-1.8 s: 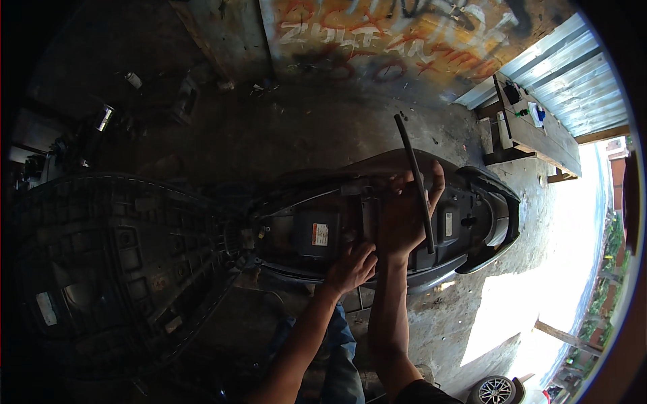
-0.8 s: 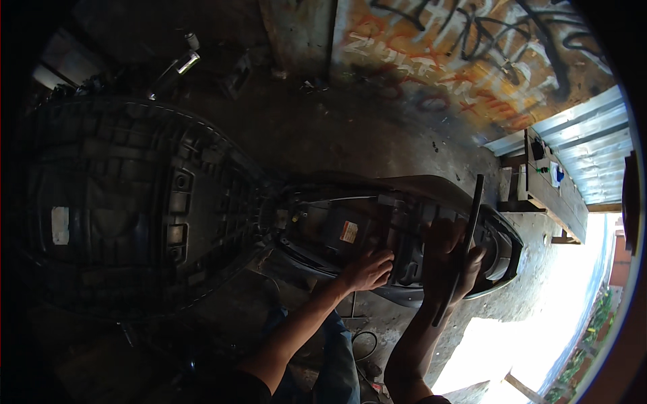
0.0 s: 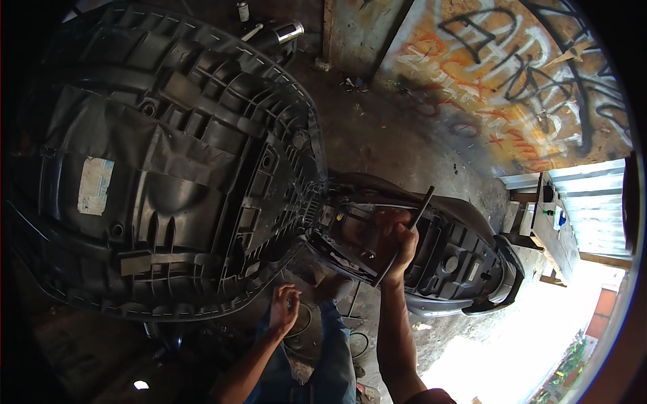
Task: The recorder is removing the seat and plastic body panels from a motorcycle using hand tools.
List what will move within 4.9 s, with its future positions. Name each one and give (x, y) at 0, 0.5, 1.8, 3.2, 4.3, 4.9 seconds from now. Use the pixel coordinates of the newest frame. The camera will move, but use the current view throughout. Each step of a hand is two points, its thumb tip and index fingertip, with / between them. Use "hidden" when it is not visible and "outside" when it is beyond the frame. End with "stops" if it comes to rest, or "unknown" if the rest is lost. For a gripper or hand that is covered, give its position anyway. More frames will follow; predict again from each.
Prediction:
black T-handle socket wrench: (403, 237) (403, 257) (380, 250) (366, 205) (335, 227) (376, 235)
black Hello Kitty motorcycle seat with attached storage bin: (192, 182) (194, 184) (204, 176) stops
left hand: (298, 298)/(298, 295) (207, 314)/(193, 282) (209, 278)/(216, 265) (377, 194)/(368, 191) (312, 244)/(316, 218) (361, 251)/(351, 227)
right hand: (403, 229)/(391, 233) (408, 254)/(396, 255) (364, 255)/(358, 252) (370, 219)/(348, 225) (356, 247)/(349, 232) (393, 189)/(391, 188)

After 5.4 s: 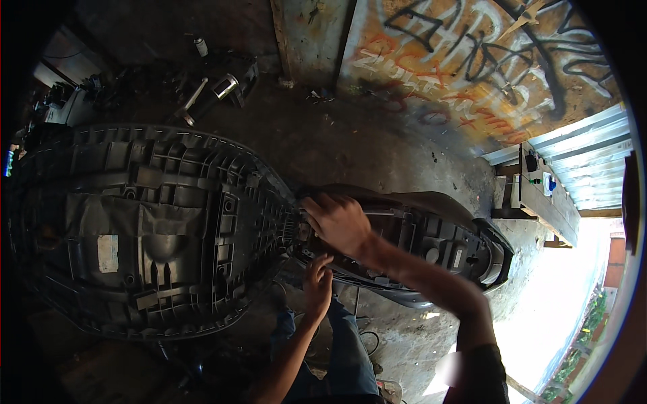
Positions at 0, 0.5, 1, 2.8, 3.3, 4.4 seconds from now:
black T-handle socket wrench: (326, 222) (311, 238) (336, 217) (321, 228) (320, 220) (313, 234)
left hand: (327, 273)/(324, 258) (263, 320)/(240, 300) (240, 313)/(229, 300) (243, 294)/(237, 288) (254, 297)/(245, 287) (252, 296)/(243, 285)
right hand: (308, 223)/(313, 208) (271, 253)/(281, 254) (373, 242)/(345, 242) (323, 209)/(312, 223) (291, 235)/(280, 232) (302, 225)/(295, 205)

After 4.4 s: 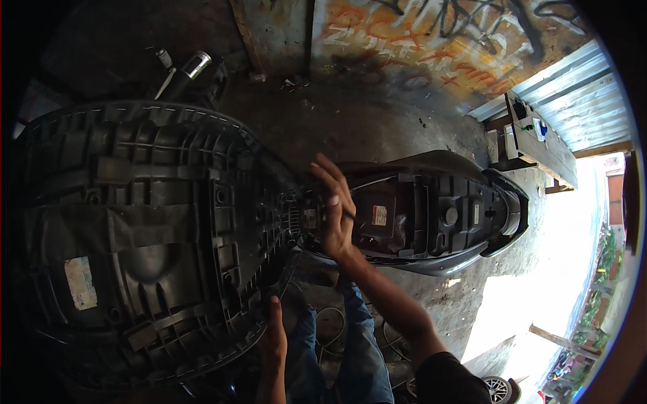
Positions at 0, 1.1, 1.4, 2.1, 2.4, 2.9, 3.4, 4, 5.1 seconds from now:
black T-handle socket wrench: (334, 209) (333, 214) (422, 245) (410, 324) (403, 332) (408, 325) (410, 321) (407, 321) (404, 322)
black Hello Kitty motorcycle seat with attached storage bin: (167, 242) (181, 242) (175, 242) stops
left hand: (275, 300)/(262, 289) (277, 295)/(254, 283) (314, 296)/(297, 280) (317, 190)/(308, 194) (315, 196)/(308, 193) (317, 197)/(315, 198) (332, 172)/(328, 172) (311, 198)/(304, 196) (323, 191)/(305, 190)
right hand: (320, 200)/(306, 181) (325, 191)/(320, 225) (426, 208)/(413, 243) (412, 313)/(406, 329) (401, 325)/(402, 336) (410, 313)/(401, 327) (410, 313)/(402, 327) (407, 310)/(401, 327) (404, 312)/(397, 328)

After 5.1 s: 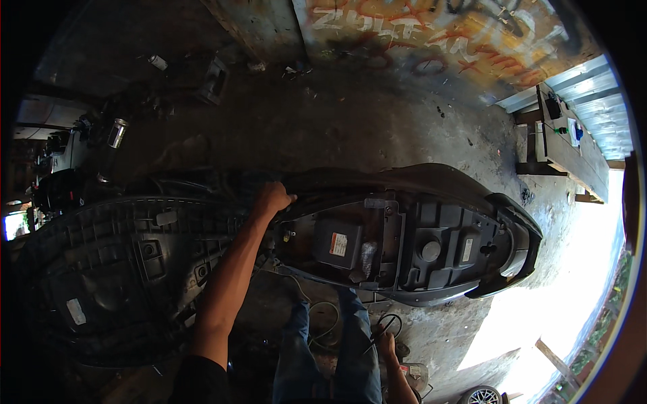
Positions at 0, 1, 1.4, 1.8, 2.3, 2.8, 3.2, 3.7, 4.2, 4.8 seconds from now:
black T-handle socket wrench: (381, 334) (375, 334) (377, 336) (374, 335) (375, 336) (376, 336) (375, 336) (369, 336) (366, 319) (373, 303)
left hand: (296, 201)/(280, 197) (289, 201)/(282, 198) (287, 203)/(288, 198) (277, 201)/(280, 197) (281, 205)/(287, 196) (286, 203)/(290, 195) (283, 200)/(283, 195) (273, 197)/(272, 194) (273, 188)/(274, 184) (275, 184)/(279, 187)
right hand: (381, 326)/(375, 338) (374, 325)/(367, 339) (377, 326)/(369, 338) (374, 326)/(367, 338) (375, 326)/(367, 339) (377, 327)/(370, 341) (375, 327)/(366, 339) (368, 327)/(361, 340) (367, 314)/(361, 321) (368, 301)/(361, 309)

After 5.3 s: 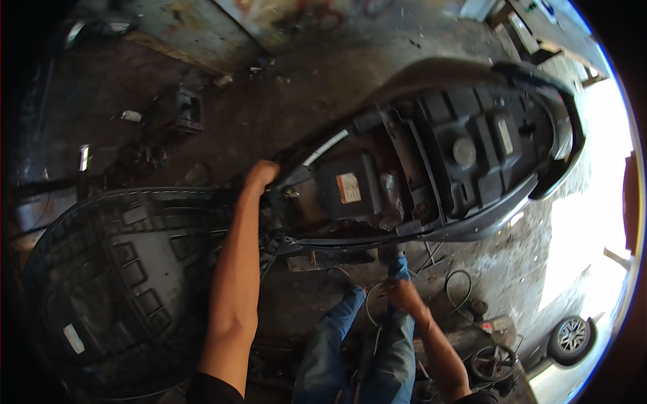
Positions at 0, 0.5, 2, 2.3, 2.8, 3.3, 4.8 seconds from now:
black Hello Kitty motorcycle seat with attached storage bin: (126, 291) (126, 291) (126, 291) (126, 291) (141, 285) (151, 361) outside
left hand: (276, 168)/(275, 171) (296, 161)/(298, 158) (280, 168)/(274, 156) (277, 367)/(277, 360) (106, 360)/(121, 342) outside outside
right hand: (385, 287)/(384, 286) (312, 205)/(318, 196) (407, 191)/(433, 156) (426, 189)/(439, 146) (425, 180)/(436, 148) (409, 240)/(408, 222) (251, 383)/(257, 377)

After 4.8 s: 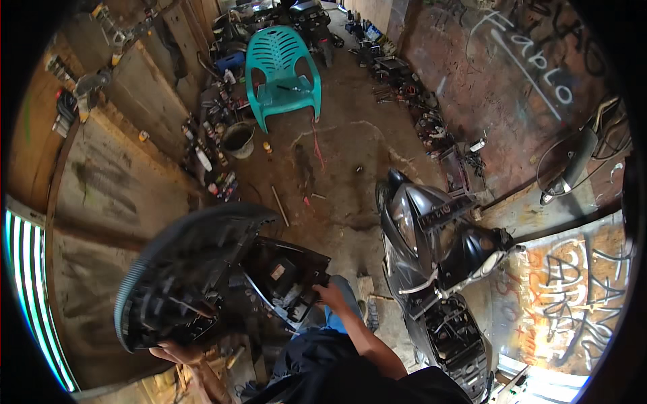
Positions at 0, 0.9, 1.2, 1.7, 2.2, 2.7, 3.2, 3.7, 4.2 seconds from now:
black Hello Kitty motorcycle seat with attached storage bin: (202, 278) (305, 148) (301, 161) (296, 172) (292, 180) (303, 173) (298, 173) (298, 173) hidden
left hand: (157, 339)/(148, 320) (288, 151)/(291, 144) (278, 175)/(284, 169) (263, 211)/(277, 203) (267, 214)/(279, 208) (283, 209)/(292, 203) (275, 216)/(277, 215) (310, 213)/(311, 215) (434, 192)/(428, 191)
right hand: (316, 286)/(316, 286) (296, 188)/(291, 192) (302, 200)/(296, 203) (309, 207)/(303, 214) (291, 221)/(304, 221) (300, 245)/(307, 244) (344, 304)/(350, 306) (438, 298)/(441, 303) (431, 304)/(427, 306)

